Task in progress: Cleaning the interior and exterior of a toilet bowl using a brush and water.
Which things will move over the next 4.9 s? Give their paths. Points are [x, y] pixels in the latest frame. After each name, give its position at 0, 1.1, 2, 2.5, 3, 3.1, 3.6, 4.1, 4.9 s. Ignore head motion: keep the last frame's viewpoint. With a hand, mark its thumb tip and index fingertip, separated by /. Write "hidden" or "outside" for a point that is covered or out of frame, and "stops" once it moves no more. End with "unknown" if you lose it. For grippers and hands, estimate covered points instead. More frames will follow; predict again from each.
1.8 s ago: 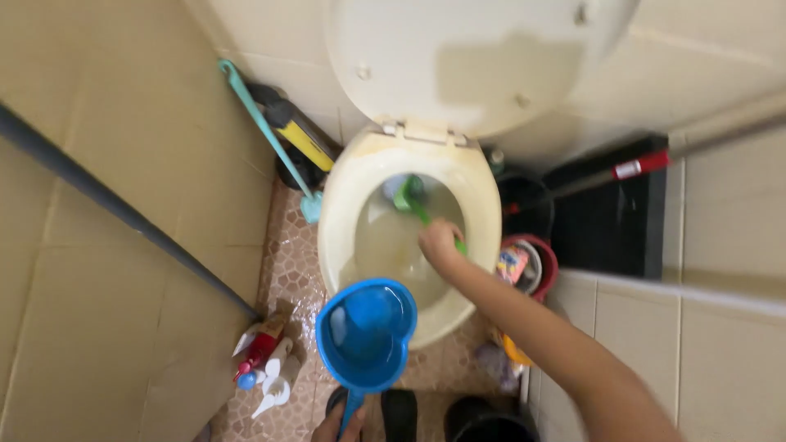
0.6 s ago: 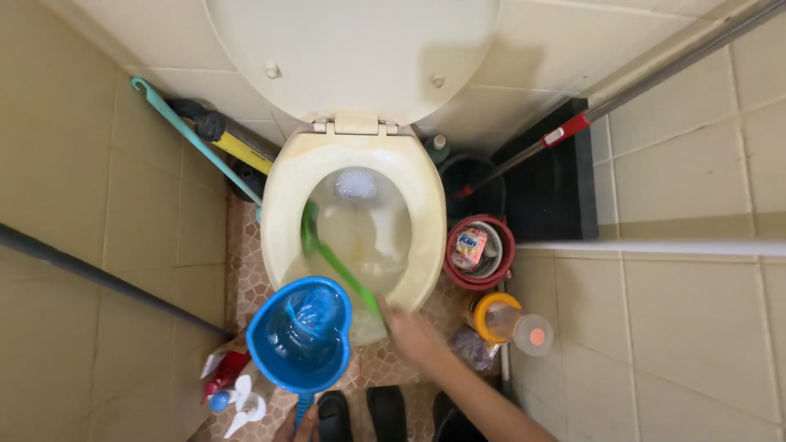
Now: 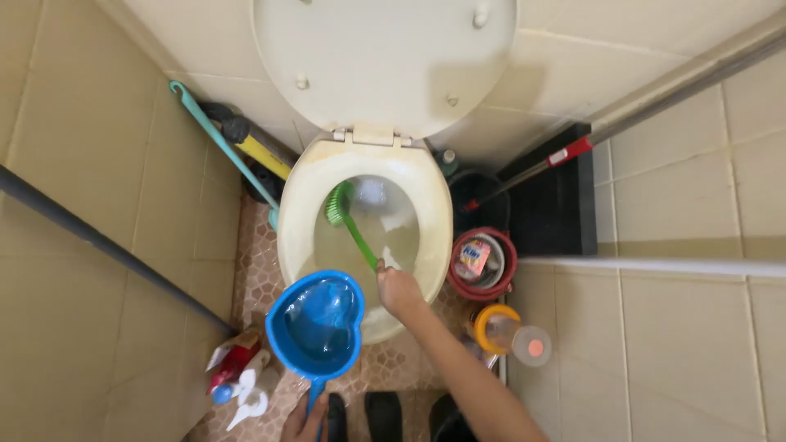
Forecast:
blue heart-shaped water dipper: [316, 327] [343, 318] [336, 322] [323, 310] [326, 312] [328, 299] [327, 314] [327, 317] [332, 324]
green toilet brush: [356, 233] [394, 273] [417, 236] [402, 204] [402, 226] [388, 221] [385, 206] [375, 212] [380, 273]
left hand: [323, 393]/[328, 386] [336, 387]/[341, 375] [329, 391]/[338, 388] [324, 387]/[331, 379] [324, 380]/[332, 383] [323, 374]/[330, 384] [321, 390]/[329, 379] stops
right hand: [392, 282]/[388, 262] [422, 323]/[419, 309] [437, 274]/[423, 241] [421, 242]/[420, 220] [432, 257]/[429, 237] [422, 248]/[418, 234] [403, 217]/[406, 220] [382, 241]/[383, 243] [414, 309]/[411, 283]

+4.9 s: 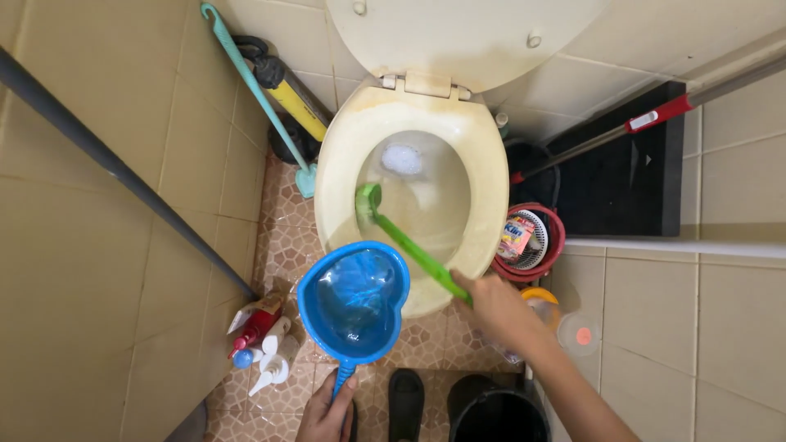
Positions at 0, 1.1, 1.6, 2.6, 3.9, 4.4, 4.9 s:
blue heart-shaped water dipper: [354, 304] [344, 301] [348, 294] [351, 302] [326, 262] [380, 209] [331, 143]
green toilet brush: [411, 248] [400, 210] [420, 215] [407, 190] [429, 318] [462, 274] [451, 228]
left hand: [350, 379]/[354, 368] [351, 368]/[359, 369] [349, 367]/[357, 361] [352, 367]/[364, 367] [349, 314]/[327, 324] [398, 261]/[374, 268] [362, 208]/[331, 219]
right hand: [452, 289]/[447, 260] [422, 270]/[424, 273] [437, 290]/[433, 262] [434, 235]/[434, 215] [458, 374]/[456, 344] [495, 329]/[491, 301] [486, 301]/[492, 263]

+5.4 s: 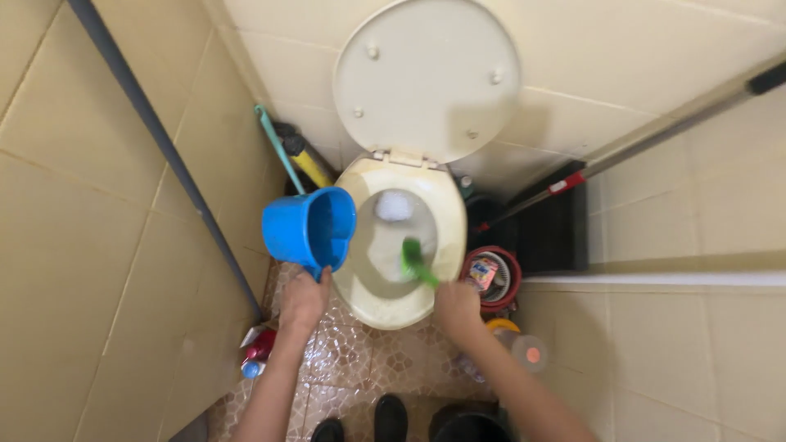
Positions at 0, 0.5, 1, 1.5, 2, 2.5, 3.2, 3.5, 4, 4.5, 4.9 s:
blue heart-shaped water dipper: [311, 230] [320, 237] [321, 240] [332, 257] [333, 262] [339, 279] [332, 271] [328, 281] [336, 271] [333, 272] [327, 272]
green toilet brush: [422, 270] [378, 239] [376, 247] [405, 225] [407, 220] [424, 246] [388, 226] [395, 234] [382, 251] [383, 268] [383, 262]
left hand: [328, 265]/[311, 276] [337, 275]/[328, 282] [334, 278]/[326, 288] [338, 297]/[328, 304] [338, 307]/[325, 312] [343, 317]/[330, 319] [335, 315]/[324, 319] [336, 320]/[326, 328] [344, 317]/[335, 331] [344, 315]/[332, 328] [339, 319]/[328, 330]
right hand: [442, 295]/[443, 297] [401, 280]/[396, 264] [376, 281]/[385, 260] [399, 245]/[401, 243] [403, 249]/[404, 246] [417, 273]/[416, 271] [387, 260]/[388, 248] [392, 272]/[398, 256] [390, 303]/[394, 277] [421, 331]/[412, 293] [446, 324]/[428, 290]

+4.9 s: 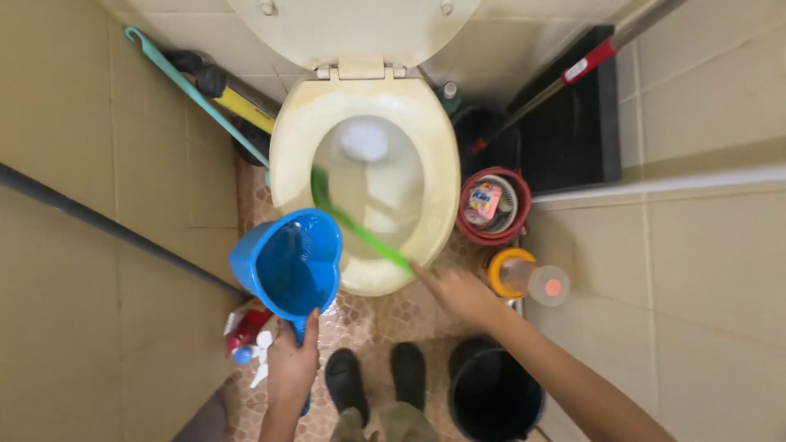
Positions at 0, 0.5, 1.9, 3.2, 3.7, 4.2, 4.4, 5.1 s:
blue heart-shaped water dipper: [289, 263] [293, 266] [299, 252] [317, 251] [328, 242] [340, 283] [340, 283] [272, 388]
green toilet brush: [359, 231] [405, 261] [407, 206] [417, 252] [421, 171] [408, 274] [407, 315] [372, 275]
left hand: [314, 316]/[307, 328] [329, 305]/[313, 309] [351, 288]/[336, 291] [363, 297]/[343, 295] [363, 292]/[344, 297] [376, 317]/[380, 324] [380, 322]/[387, 326] [346, 383]/[356, 380]
right hand: [447, 287]/[418, 254] [463, 279]/[443, 256] [443, 291]/[436, 265] [466, 284]/[447, 251] [439, 215]/[434, 183] [429, 325]/[431, 300] [404, 310]/[404, 291] [374, 321]/[375, 296]

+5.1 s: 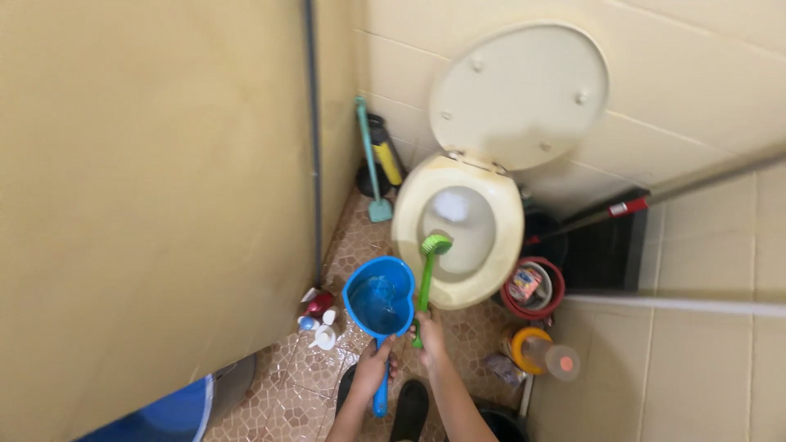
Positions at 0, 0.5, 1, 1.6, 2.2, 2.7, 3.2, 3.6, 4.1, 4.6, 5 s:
blue heart-shaped water dipper: [379, 298] [323, 353] outside outside [110, 396] hidden hidden hidden hidden hidden hidden
green toilet brush: [426, 282] [436, 287] [402, 307] [420, 307] [436, 273] [435, 258] [433, 233] [441, 232] [460, 221] [433, 229] [440, 204]
cream toilet seat: [457, 231] [457, 231] [457, 231] [457, 231] [457, 231] [457, 231] [451, 239] [447, 249] [451, 242] [442, 258] [455, 243]
left hand: [392, 338]/[395, 343] [355, 376]/[358, 376] outside [151, 433]/[158, 426] [431, 303]/[435, 311] [429, 281]/[424, 280] [426, 253]/[421, 251] [437, 247]/[434, 252] [451, 242]/[451, 238] [435, 223]/[436, 217] [442, 220]/[445, 212]
right hand: [416, 313]/[420, 299] [418, 317]/[426, 305] [393, 341]/[404, 319] [410, 341]/[416, 322] [433, 319]/[427, 311] [444, 295]/[437, 291] [436, 277]/[444, 271] [443, 271]/[451, 268] [458, 268]/[474, 263] [448, 279]/[460, 274] [452, 267]/[465, 262]

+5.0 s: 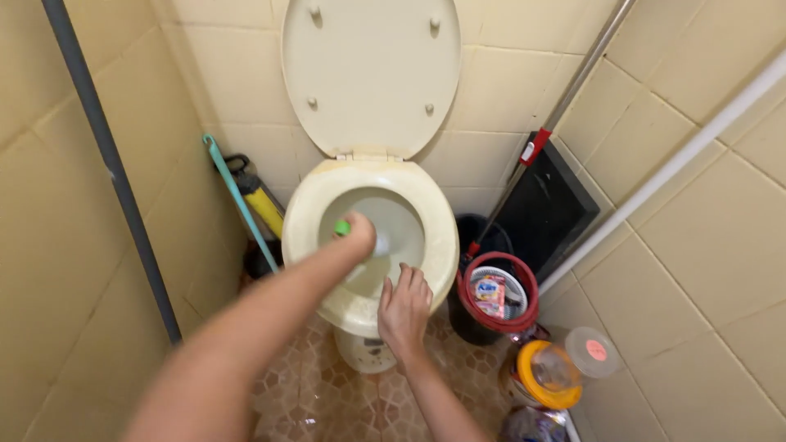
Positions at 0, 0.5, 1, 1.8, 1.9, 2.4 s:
green toilet brush: [345, 228] [351, 247] [358, 243] [372, 234] [367, 231] [350, 238]
white toilet lid: [371, 69] [371, 69] [371, 69] [368, 61] [366, 43] [365, 67]
cream toilet seat: [371, 243] [367, 251] [366, 263] [368, 246] stops
left hand: [356, 247]/[357, 238] [333, 246]/[335, 242] [359, 280]/[366, 267] [334, 266]/[336, 262] [326, 268]/[329, 261] [332, 261]/[325, 266]
right hand: [384, 283]/[399, 268] [403, 290]/[412, 267] [393, 293]/[399, 274] [390, 104]/[405, 44] [393, 92]/[402, 32] [407, 168]/[426, 123]

